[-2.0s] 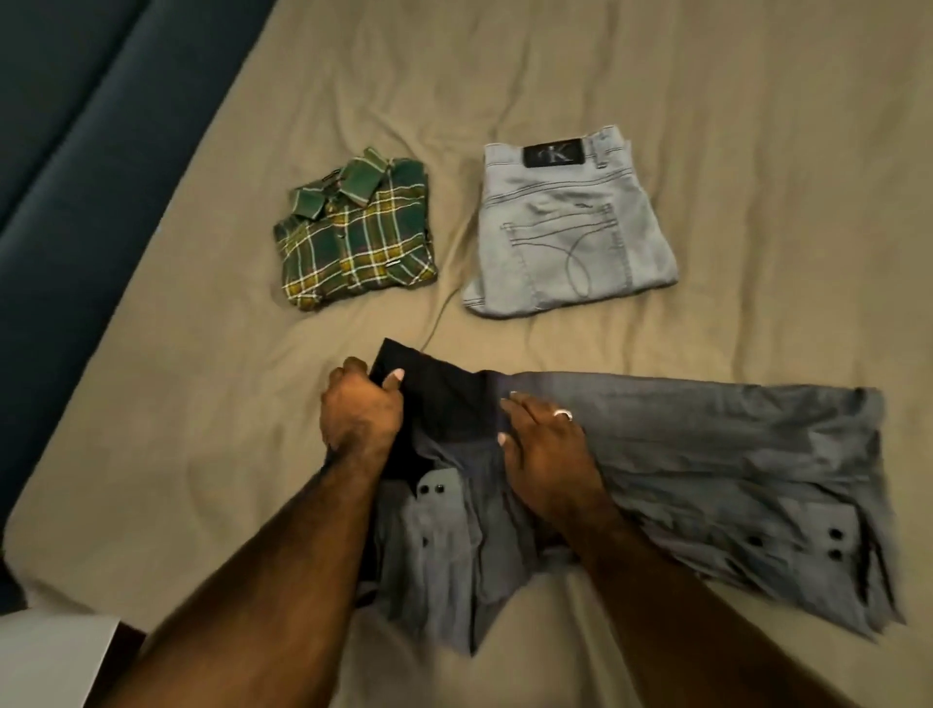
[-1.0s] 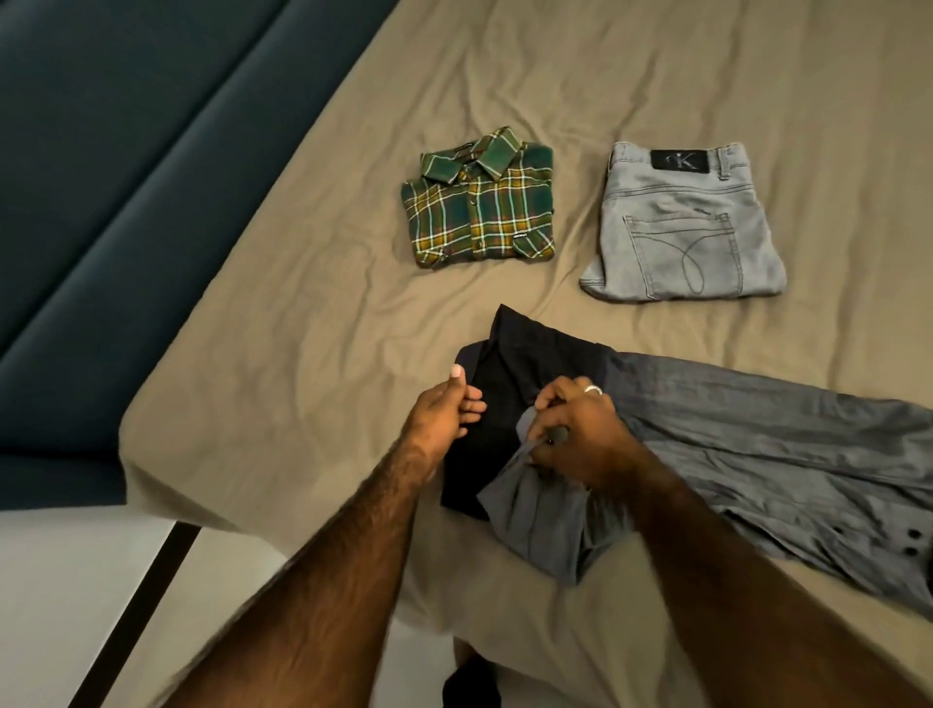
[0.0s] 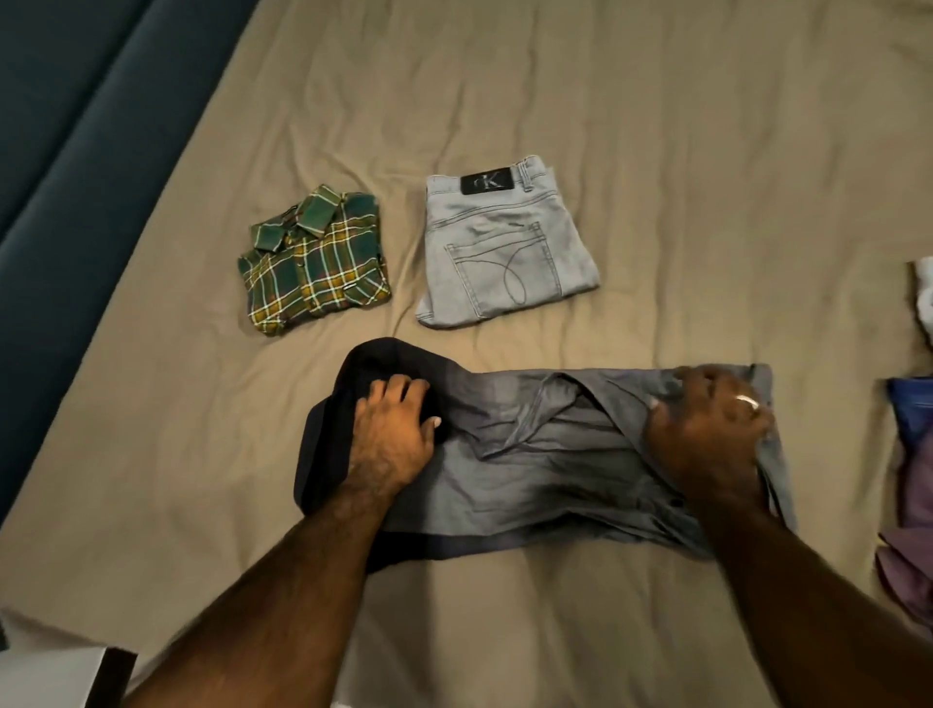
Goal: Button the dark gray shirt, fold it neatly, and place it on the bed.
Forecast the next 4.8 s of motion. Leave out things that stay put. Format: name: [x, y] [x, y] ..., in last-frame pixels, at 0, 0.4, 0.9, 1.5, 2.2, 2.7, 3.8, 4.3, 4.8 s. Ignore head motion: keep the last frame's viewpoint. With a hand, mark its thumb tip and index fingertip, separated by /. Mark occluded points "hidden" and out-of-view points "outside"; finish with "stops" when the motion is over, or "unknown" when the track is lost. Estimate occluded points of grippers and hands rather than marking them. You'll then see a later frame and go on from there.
dark gray and black button-up shirt: [547, 464] [545, 452] [561, 462] [525, 462] [537, 465] [557, 459] [582, 437] [563, 446] [548, 460]
left hand: [436, 417]/[422, 388] [430, 360]/[421, 328] [409, 372]/[403, 376] [379, 393]/[374, 391] [519, 447]/[507, 425] [537, 458]/[514, 435] [764, 465]/[741, 432] [740, 500]/[726, 480] [723, 468]/[703, 443]
right hand: [663, 407]/[686, 385] [610, 382]/[634, 375] [458, 437]/[477, 411] [445, 446]/[454, 408] [716, 459]/[693, 493] [794, 400]/[790, 399] [799, 421]/[811, 432] [797, 447]/[805, 475] [755, 434]/[770, 451]

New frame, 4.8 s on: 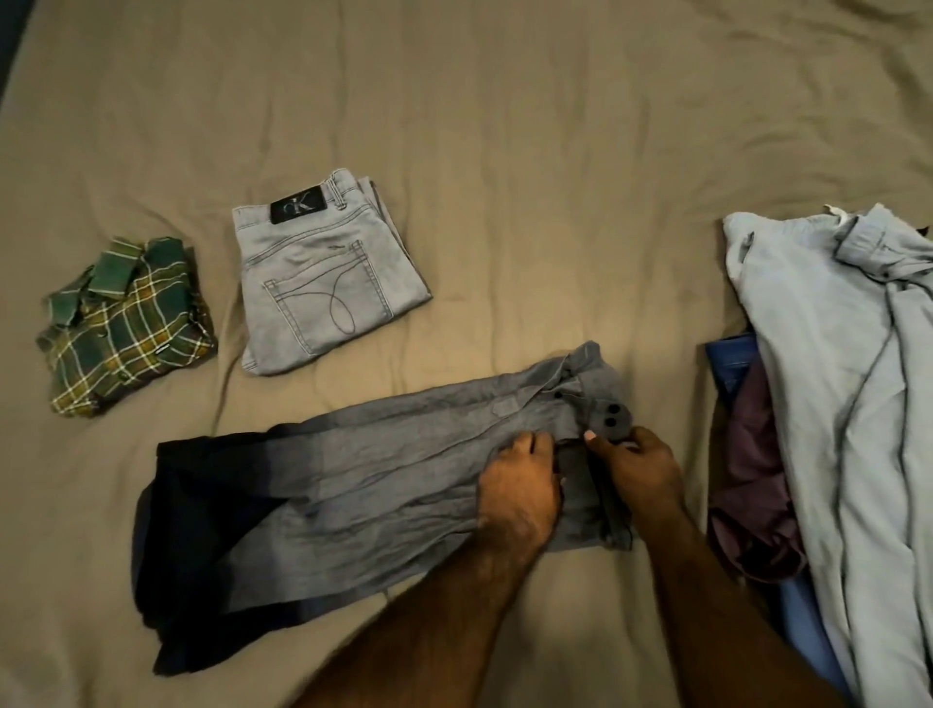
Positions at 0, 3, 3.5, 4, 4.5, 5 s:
dark gray and black button-up shirt: [386, 504] [337, 514] [338, 514] [235, 541] [215, 527] [254, 570]
left hand: [557, 472]/[540, 448] [314, 468]/[337, 479] [297, 495]/[275, 489] [136, 551]/[151, 552] [35, 540]/[137, 542] [33, 664]/[131, 636]
right hand: [584, 431]/[605, 442] [421, 408]/[399, 421] [423, 465]/[446, 495] [210, 536]/[215, 530] [167, 549]/[185, 529] outside/[215, 679]

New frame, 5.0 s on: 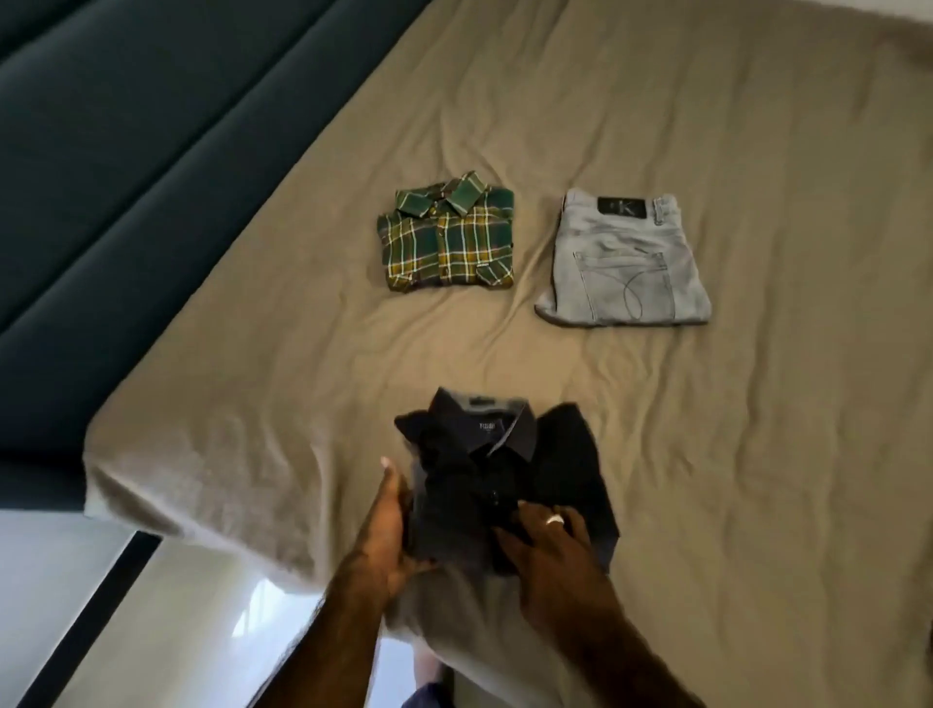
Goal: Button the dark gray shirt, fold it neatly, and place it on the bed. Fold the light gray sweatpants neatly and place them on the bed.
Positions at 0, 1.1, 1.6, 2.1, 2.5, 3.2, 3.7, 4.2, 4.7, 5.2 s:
dark gray and black button-up shirt: [507, 482] [483, 398] [448, 242] [466, 254] stops
light gray sweatpants: outside outside outside outside outside outside [820, 597] [816, 598] outside outside
left hand: [406, 459]/[456, 478] [431, 374]/[430, 369] [410, 220]/[386, 197] [423, 273]/[419, 247] [444, 197]/[440, 161] outside outside outside outside unknown
right hand: [522, 585]/[499, 546] [520, 396]/[535, 377] [475, 218]/[511, 196] [445, 259]/[457, 237] [490, 184]/[508, 147] outside outside outside outside unknown

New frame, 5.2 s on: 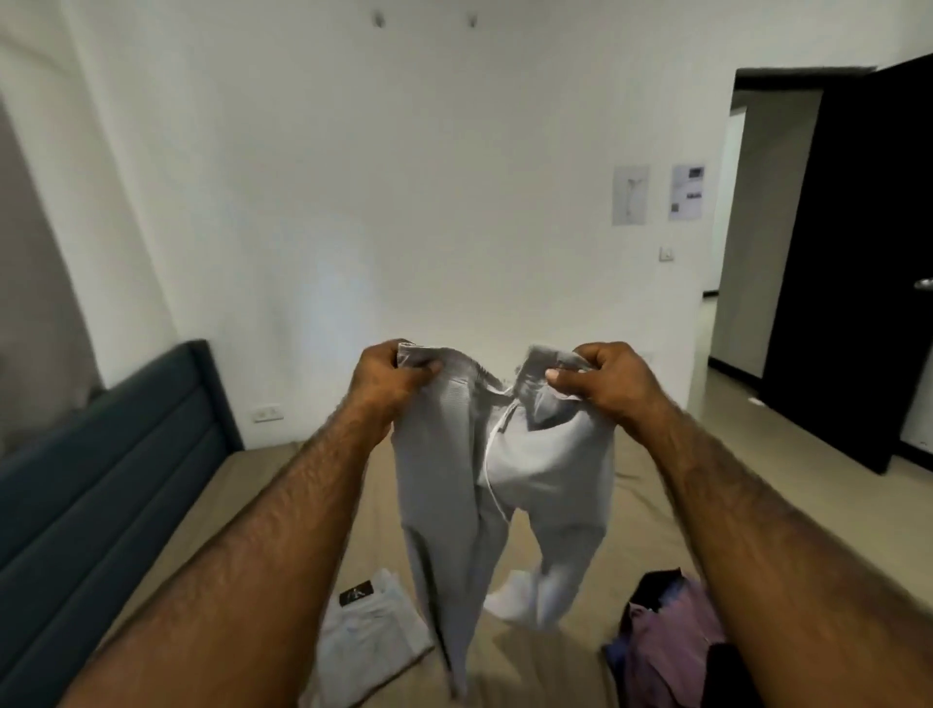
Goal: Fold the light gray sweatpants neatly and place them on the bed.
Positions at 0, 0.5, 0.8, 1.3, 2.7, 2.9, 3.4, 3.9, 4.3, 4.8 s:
light gray sweatpants: [499, 482] [406, 463] [435, 459] [452, 477] [475, 516] [453, 524] outside outside outside outside
left hand: [430, 370]/[417, 371] [267, 280]/[259, 273] [230, 314]/[228, 310] [278, 346]/[266, 351] [488, 330]/[456, 295] [441, 339]/[430, 296] [69, 493]/[92, 432] unknown
right hand: [554, 369]/[582, 383] [538, 284]/[547, 285] [570, 274]/[565, 274] [582, 309]/[581, 309] [511, 331]/[473, 309] [531, 339]/[468, 292] [502, 423]/[498, 394] unknown

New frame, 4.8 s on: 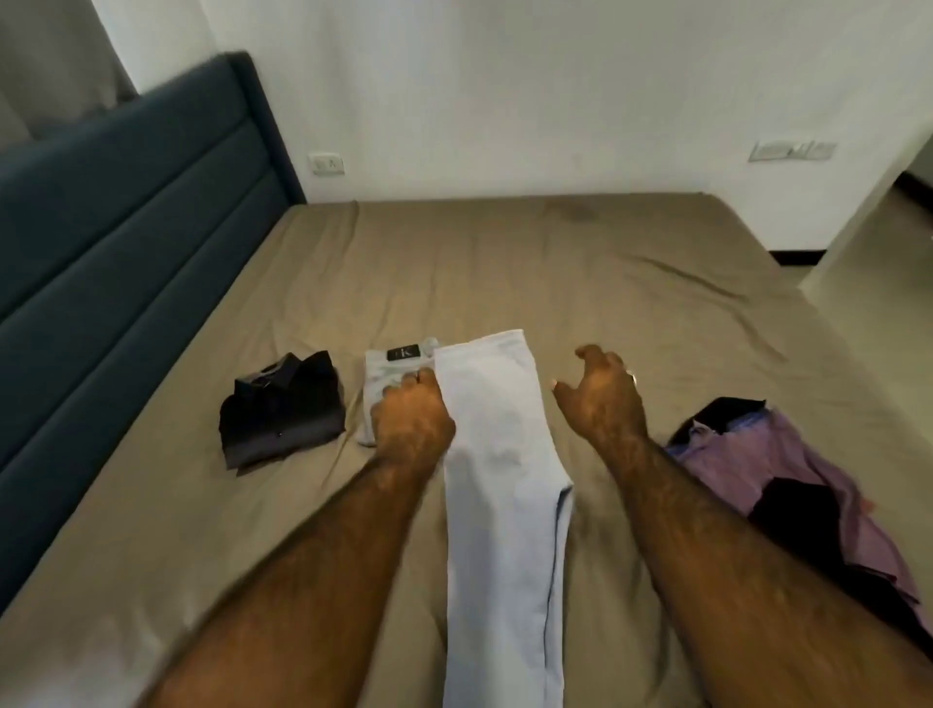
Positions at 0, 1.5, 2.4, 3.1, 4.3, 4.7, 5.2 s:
light gray sweatpants: [503, 518] [483, 594] [492, 614] [483, 609] [497, 583] [495, 545] [495, 572]
left hand: [440, 421]/[428, 401] outside outside [430, 656]/[455, 663] [452, 615]/[465, 625] [475, 605]/[446, 622] [471, 637]/[470, 645]
right hand: [555, 404]/[576, 378] outside outside [527, 677]/[512, 677] [537, 604]/[530, 608] [534, 597]/[542, 625] [528, 630]/[541, 642]

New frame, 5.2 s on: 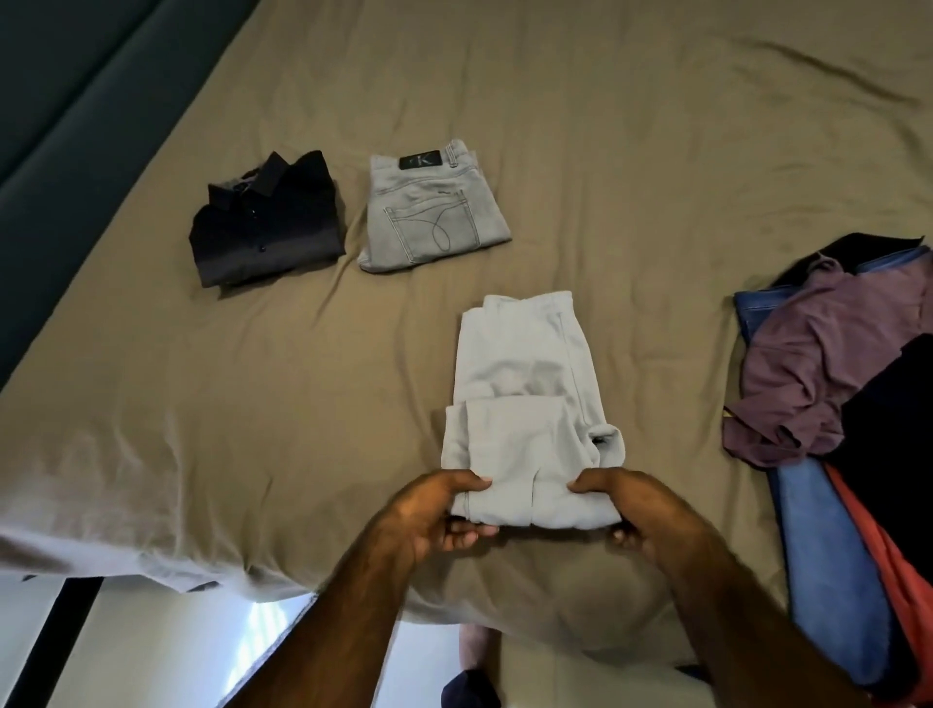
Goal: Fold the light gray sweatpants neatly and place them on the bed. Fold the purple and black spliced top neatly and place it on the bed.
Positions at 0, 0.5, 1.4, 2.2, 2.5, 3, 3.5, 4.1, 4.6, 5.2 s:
light gray sweatpants: [529, 416] [525, 319] [527, 325] [526, 324] [526, 324] [528, 326] [468, 207] [414, 178] stops
left hand: [491, 489]/[489, 497] [466, 322]/[449, 358] [451, 339]/[451, 347] [516, 302]/[512, 274] [519, 304]/[513, 273] [522, 324]/[493, 345] [417, 179]/[419, 202] [412, 186]/[399, 159] [407, 224]/[398, 201] [545, 174]/[535, 142]
right hand: [570, 488]/[585, 503] [546, 357]/[572, 307] [553, 349]/[549, 331] [532, 308]/[542, 278] [534, 305]/[547, 274] [551, 337]/[578, 359] [500, 209]/[513, 193] [437, 183]/[445, 156] [436, 215]/[443, 190] [596, 146]/[614, 117]

